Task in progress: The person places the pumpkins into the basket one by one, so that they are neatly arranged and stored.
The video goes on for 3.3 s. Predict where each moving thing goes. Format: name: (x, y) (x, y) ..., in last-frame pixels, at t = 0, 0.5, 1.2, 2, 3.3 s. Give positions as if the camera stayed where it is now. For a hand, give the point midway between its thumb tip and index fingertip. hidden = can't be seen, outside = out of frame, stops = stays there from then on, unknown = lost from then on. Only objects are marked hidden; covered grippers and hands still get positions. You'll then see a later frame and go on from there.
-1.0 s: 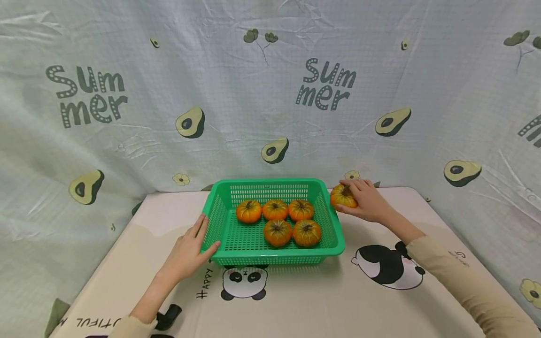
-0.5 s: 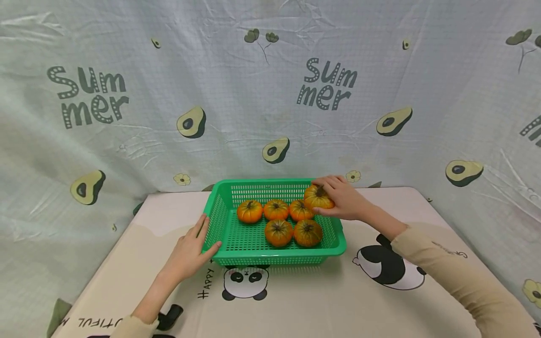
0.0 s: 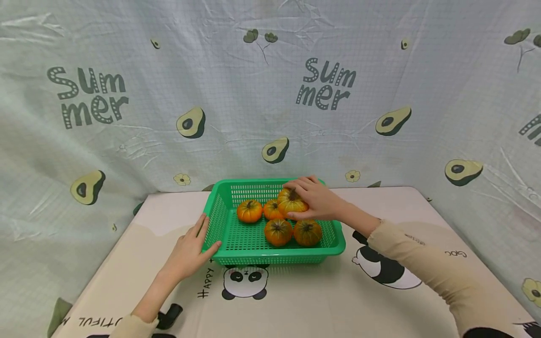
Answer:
small yellow-orange pumpkin: (292, 202) (274, 204) (252, 213) (250, 229) (249, 234)
right hand: (281, 201) (262, 203) (243, 213) (240, 231) (243, 223)

